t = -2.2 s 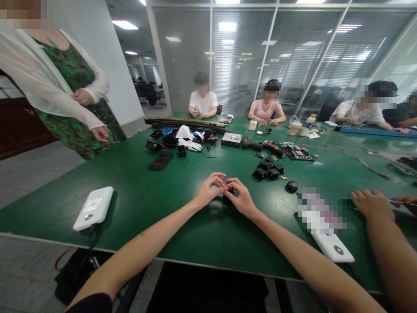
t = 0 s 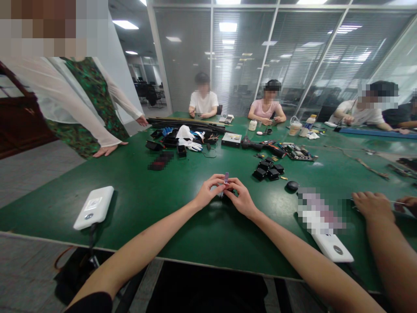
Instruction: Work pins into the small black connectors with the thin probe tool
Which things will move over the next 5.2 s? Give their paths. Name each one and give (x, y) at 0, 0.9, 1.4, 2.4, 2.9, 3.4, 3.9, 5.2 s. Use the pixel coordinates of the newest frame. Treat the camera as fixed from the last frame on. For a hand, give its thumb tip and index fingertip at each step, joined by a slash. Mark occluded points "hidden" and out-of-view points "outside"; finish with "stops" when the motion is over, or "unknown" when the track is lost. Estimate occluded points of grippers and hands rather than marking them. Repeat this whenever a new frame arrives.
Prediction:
right hand: (225, 190)/(224, 190) (225, 191)/(222, 191) (223, 192)/(220, 191) (223, 192)/(223, 192) (224, 191)/(223, 193) (224, 192)/(224, 192) (225, 190)/(220, 189) (236, 189)/(229, 188)

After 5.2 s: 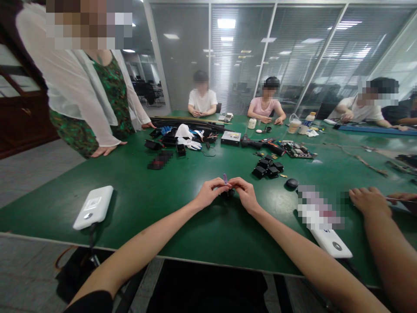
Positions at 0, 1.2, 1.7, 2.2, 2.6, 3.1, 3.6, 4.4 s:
right hand: (235, 187)/(229, 186) (228, 190)/(231, 192) (228, 192)/(228, 191) (228, 191)/(225, 190) (228, 189)/(228, 191) (229, 189)/(231, 192) (237, 184)/(232, 183) (232, 186)/(229, 188)

